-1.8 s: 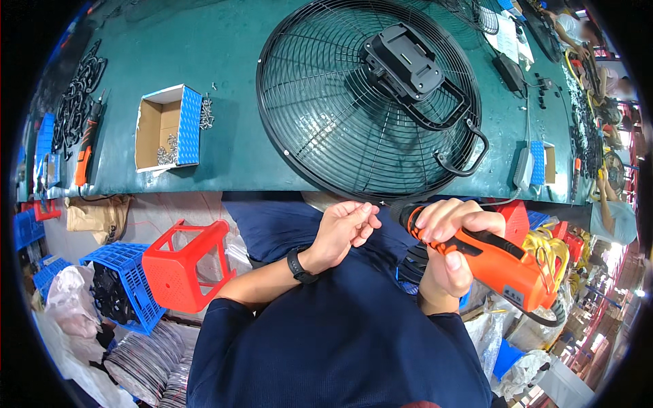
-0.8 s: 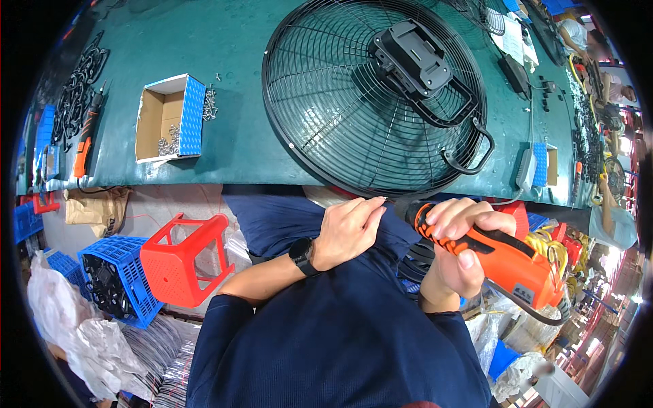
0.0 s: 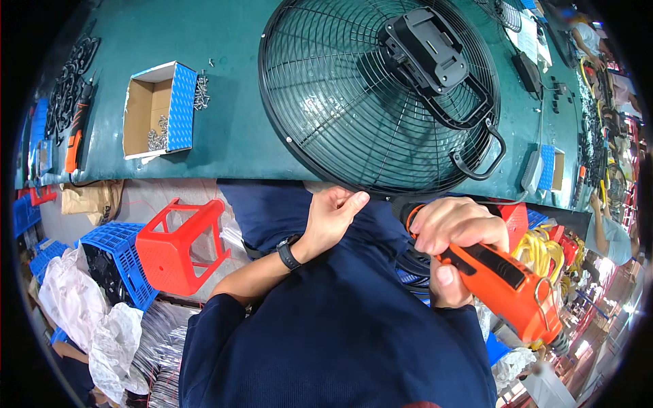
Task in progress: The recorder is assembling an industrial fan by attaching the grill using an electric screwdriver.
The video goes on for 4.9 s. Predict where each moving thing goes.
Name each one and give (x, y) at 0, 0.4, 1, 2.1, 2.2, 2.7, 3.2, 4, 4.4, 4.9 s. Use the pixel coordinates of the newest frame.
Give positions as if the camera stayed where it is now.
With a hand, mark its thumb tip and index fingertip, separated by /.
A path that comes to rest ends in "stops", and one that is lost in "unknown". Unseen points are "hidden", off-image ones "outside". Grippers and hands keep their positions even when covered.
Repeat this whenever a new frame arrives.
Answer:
black round fan grill with mount and handle: (379, 90) (383, 80) (389, 84) (399, 85) stops
orange electric screwdriver: (486, 272) (511, 212) (465, 206) (504, 303) (504, 302) (503, 295) (489, 306) (492, 286) (505, 273) (510, 260)
left hand: (365, 193)/(351, 214) (355, 196)/(358, 202) (320, 167)/(291, 136) (374, 208)/(382, 202) (376, 207)/(383, 203) (382, 206)/(389, 214) (390, 203)/(396, 216) (404, 194)/(410, 204) (402, 205)/(406, 209) (393, 211)/(403, 210)
right hand: (433, 272)/(463, 237) (517, 210)/(516, 183) (460, 200)/(455, 187) (489, 319)/(519, 290) (486, 317)/(517, 289) (488, 312)/(515, 280) (463, 325)/(499, 301) (464, 297)/(498, 271) (464, 269)/(501, 243) (480, 262)/(502, 226)

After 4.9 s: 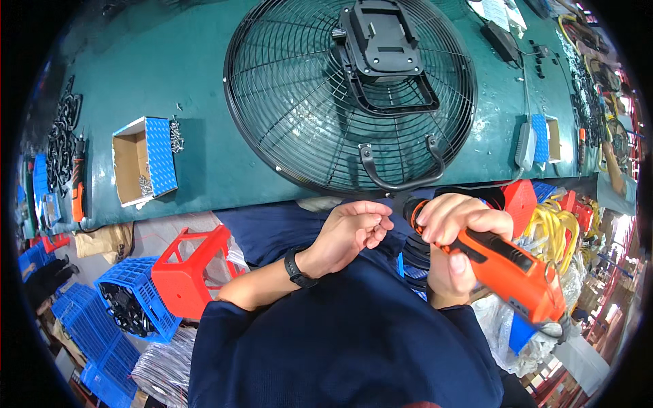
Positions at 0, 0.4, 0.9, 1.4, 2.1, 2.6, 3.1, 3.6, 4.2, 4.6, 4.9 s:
orange electric screwdriver: (490, 260) (519, 265) (521, 281) (505, 279) (475, 293) (450, 303) (444, 303) (438, 290) (428, 276) (451, 262) (486, 263)
left hand: (377, 216)/(388, 213) (373, 158)/(397, 166) (252, 132)/(268, 142) (302, 201)/(316, 193) (329, 208)/(343, 211) (343, 195)/(354, 202) (341, 202)/(356, 205) (343, 199)/(353, 212) (336, 199)/(351, 208) (298, 176)/(311, 168) (287, 127)/(257, 104)
right hand: (453, 266)/(478, 222) (512, 272)/(535, 240) (514, 285)/(538, 258) (491, 291)/(518, 251) (456, 318)/(493, 279) (442, 323)/(463, 287) (416, 319)/(449, 284) (403, 301)/(434, 267) (384, 280)/(404, 245) (423, 269)/(447, 219) (466, 266)/(484, 228)

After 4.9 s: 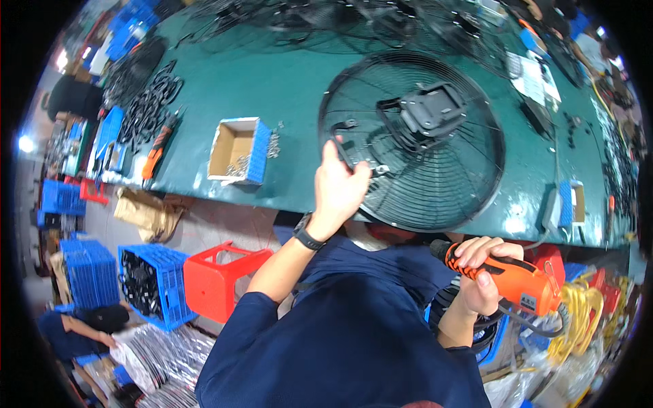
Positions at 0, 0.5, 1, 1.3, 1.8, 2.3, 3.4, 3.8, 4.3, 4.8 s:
orange electric screwdriver: (501, 276) (509, 287) (509, 262) (505, 271) (504, 282) (498, 283) (504, 280) (518, 318) (529, 320) (530, 315)
blue cardboard box of screws: (240, 151) (240, 151) (230, 148) (229, 143) (253, 134) stops
left hand: (361, 164)/(341, 142) (320, 125)/(297, 103) (251, 178)/(241, 176) (243, 169)/(231, 168) (264, 174)/(254, 161) (289, 181)/(290, 170) (382, 225)/(392, 225) (423, 253)/(425, 257) (432, 251)/(430, 263) (442, 253)/(433, 269)
right hand: (484, 277)/(500, 248) (495, 289)/(514, 262) (497, 265)/(510, 236) (494, 274)/(509, 246) (492, 285)/(508, 256) (489, 290)/(505, 256) (496, 287)/(509, 259) (514, 337)/(535, 310) (519, 339)/(540, 311) (530, 336)/(547, 307)

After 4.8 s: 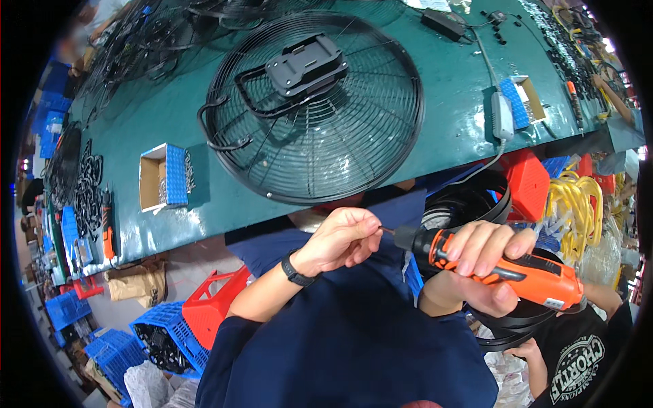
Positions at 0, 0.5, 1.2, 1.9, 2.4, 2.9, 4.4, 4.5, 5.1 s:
black round fan grill with mount and handle: (314, 108) (314, 108) (314, 108) (314, 108) (314, 108) (314, 108) (320, 136) (320, 139) (315, 128)
orange electric screwdriver: (496, 266) (492, 265) (484, 266) (458, 247) (451, 242) (443, 222) (464, 214) (459, 217) (473, 219)
left hand: (374, 216)/(373, 236) (371, 217)/(376, 232) (372, 210)/(380, 221) (367, 192)/(380, 203) (342, 201)/(360, 206) (242, 189)/(236, 174) (216, 110)/(199, 97) (206, 145)/(203, 135) (302, 228)/(322, 222)
right hand: (504, 293)/(518, 249) (502, 294)/(517, 247) (488, 292)/(509, 248) (446, 263)/(469, 227) (431, 258)/(451, 224) (424, 247)/(441, 206) (443, 215)/(451, 188) (435, 216)/(446, 193) (451, 215)/(461, 193)

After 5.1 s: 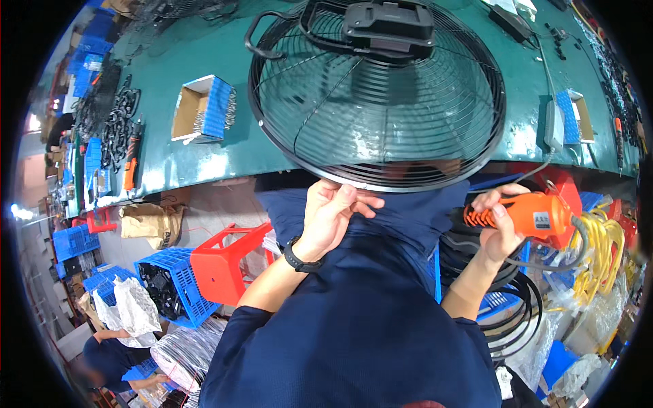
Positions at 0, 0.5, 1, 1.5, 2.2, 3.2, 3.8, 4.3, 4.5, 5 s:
black round fan grill with mount and handle: (377, 87) (387, 28) (370, 53) (366, 86) (367, 100) (362, 104) (384, 107) (375, 102) (369, 99) (362, 101)
orange electric screwdriver: (516, 216) (521, 218) (523, 216) (534, 226) (398, 252) (501, 256) (532, 257) (530, 270) (522, 263) (514, 255)
left hand: (345, 182)/(365, 183) (320, 36)/(405, 73) (314, 113)/(329, 92) (330, 176)/(333, 162) (368, 191)/(358, 172) (337, 194)/(333, 178) (328, 201)/(334, 184) (338, 198)/(338, 185) (330, 190)/(330, 176) (339, 193)/(337, 175)
right hand: (496, 206)/(509, 187) (509, 208)/(520, 190) (503, 205)/(518, 187) (516, 225)/(536, 190) (380, 288)/(406, 244) (494, 287)/(526, 244) (524, 272)/(550, 235) (527, 293)/(554, 254) (523, 288)/(549, 244) (512, 278)/(538, 234)

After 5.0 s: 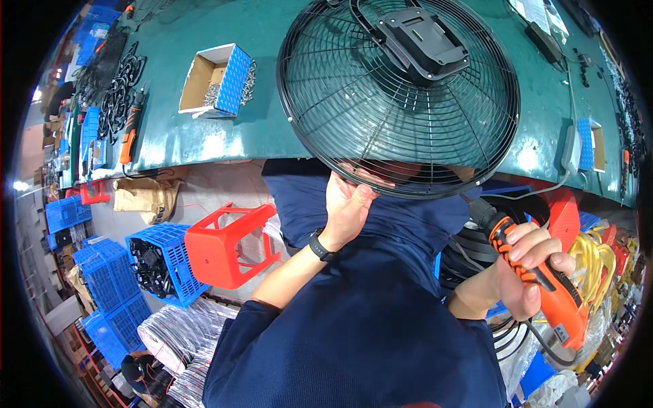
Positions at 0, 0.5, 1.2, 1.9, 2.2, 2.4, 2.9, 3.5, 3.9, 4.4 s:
orange electric screwdriver: (537, 275) (537, 273) (569, 242) (573, 237) (570, 223) (572, 217) (575, 178) (567, 180) (570, 201) (569, 201)
left hand: (364, 186)/(361, 166) (354, 184)/(351, 169) (356, 187)/(350, 167) (350, 185)/(349, 167) (352, 185)/(350, 169) (353, 184)/(350, 169) (352, 187)/(350, 169) (351, 185)/(346, 165) (356, 182)/(352, 167) (358, 183)/(354, 168)
right hand: (531, 296)/(560, 259) (519, 288)/(553, 251) (555, 242)/(578, 206) (559, 232)/(579, 199) (554, 217)/(571, 182) (556, 212)/(569, 174) (546, 163)/(552, 147) (592, 232)/(554, 130) (590, 259)/(553, 160) (587, 265)/(557, 160)

